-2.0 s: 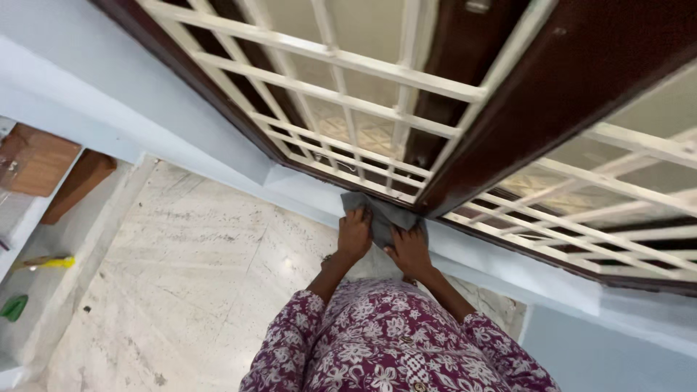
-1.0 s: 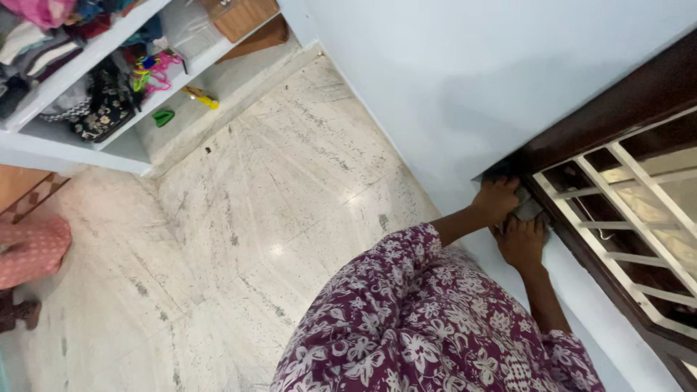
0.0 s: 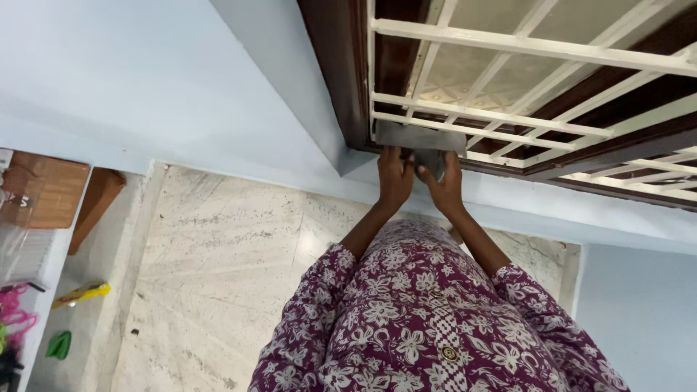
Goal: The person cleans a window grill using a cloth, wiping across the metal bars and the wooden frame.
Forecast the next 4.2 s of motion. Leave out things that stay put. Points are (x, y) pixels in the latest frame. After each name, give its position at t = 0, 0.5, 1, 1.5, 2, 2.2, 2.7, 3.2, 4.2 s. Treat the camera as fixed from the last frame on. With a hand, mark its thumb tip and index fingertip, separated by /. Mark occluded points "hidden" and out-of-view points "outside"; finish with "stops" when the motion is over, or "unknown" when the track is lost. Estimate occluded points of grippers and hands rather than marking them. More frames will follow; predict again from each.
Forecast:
grey cleaning cloth: (421, 143) (416, 139) (423, 134) (417, 136) (414, 145) (417, 143) (419, 139) (417, 147) (441, 147)
left hand: (413, 156)/(404, 134) (400, 136)/(399, 126) (406, 129)/(409, 115) (400, 122)/(404, 109) (395, 130)/(399, 123) (397, 131)/(402, 119) (398, 121)/(401, 114) (394, 145)/(395, 135) (425, 143)/(424, 135)
right hand: (422, 166)/(436, 147) (432, 134)/(432, 121) (437, 129)/(436, 114) (434, 124)/(431, 116) (433, 132)/(429, 129) (434, 131)/(430, 125) (440, 124)/(437, 122) (441, 138)/(441, 126) (464, 139)/(464, 125)

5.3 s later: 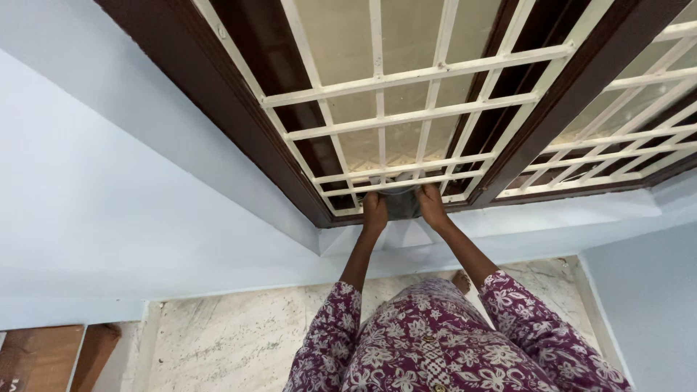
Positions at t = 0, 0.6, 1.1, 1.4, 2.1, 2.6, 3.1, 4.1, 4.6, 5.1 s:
grey cleaning cloth: (400, 203) (399, 195) (402, 200) (401, 196) (429, 203) (422, 206) (411, 206) (414, 208) (415, 211) (404, 208)
left hand: (382, 192)/(386, 189) (385, 193)/(387, 187) (383, 194)/(386, 189) (384, 200)/(385, 194) (411, 198)/(404, 192) (408, 190)/(405, 188) (396, 195)/(399, 189) (400, 191)/(402, 188) (403, 201)/(403, 197) (417, 231)/(391, 205)
right hand: (415, 183)/(409, 175) (411, 185)/(408, 176) (414, 184)/(411, 182) (413, 188)/(410, 179) (446, 200)/(448, 190) (438, 180)/(436, 170) (423, 184)/(420, 173) (428, 186)/(424, 181) (425, 198)/(426, 187) (425, 216)/(430, 199)

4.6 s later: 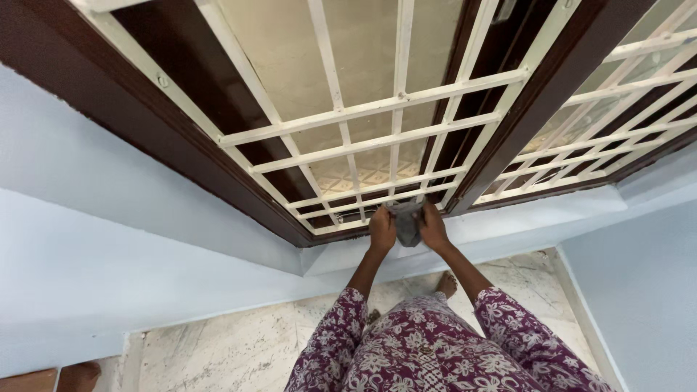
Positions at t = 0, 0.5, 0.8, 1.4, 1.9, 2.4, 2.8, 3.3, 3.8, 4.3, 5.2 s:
grey cleaning cloth: (406, 222) (394, 220) (402, 233) (420, 222) (424, 223) (424, 225) (457, 219) (449, 217) (445, 221) (447, 216) (439, 222)
left hand: (394, 213)/(393, 209) (409, 242)/(382, 218) (416, 255)/(406, 233) (426, 247)/(411, 223) (431, 251)/(416, 238) (437, 253)/(420, 229) (445, 250)/(435, 223) (454, 259)/(433, 224) (438, 240)/(434, 223) (436, 245)/(427, 217) (440, 241)/(426, 212)
right hand: (415, 209)/(415, 198) (416, 226)/(420, 210) (427, 236)/(421, 226) (433, 240)/(433, 214) (436, 248)/(429, 221) (440, 241)/(431, 213) (457, 245)/(472, 211) (460, 241)/(456, 214) (453, 235)/(451, 210) (450, 236)/(456, 222) (447, 233)/(443, 205)

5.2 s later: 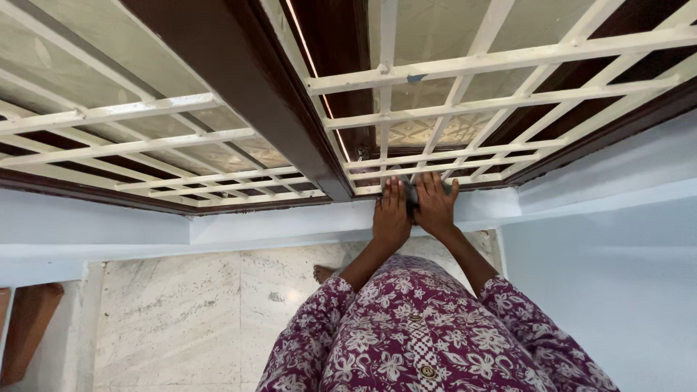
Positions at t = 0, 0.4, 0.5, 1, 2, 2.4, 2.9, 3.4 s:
grey cleaning cloth: (412, 196) (415, 188) (415, 187) (414, 188) (430, 207) (448, 190) (456, 182) (510, 195)
left hand: (409, 214)/(400, 184) (412, 202)/(404, 172) (412, 198)/(404, 170) (412, 200)/(403, 173) (415, 218)/(420, 207) (422, 213)/(418, 183) (424, 197)/(411, 171) (420, 194)/(411, 174)
right hand: (417, 207)/(418, 180) (420, 205)/(419, 176) (417, 202)/(418, 177) (415, 202)/(418, 178) (449, 216)/(437, 197) (431, 199)/(457, 175) (457, 194)/(455, 176) (503, 207)/(504, 192)

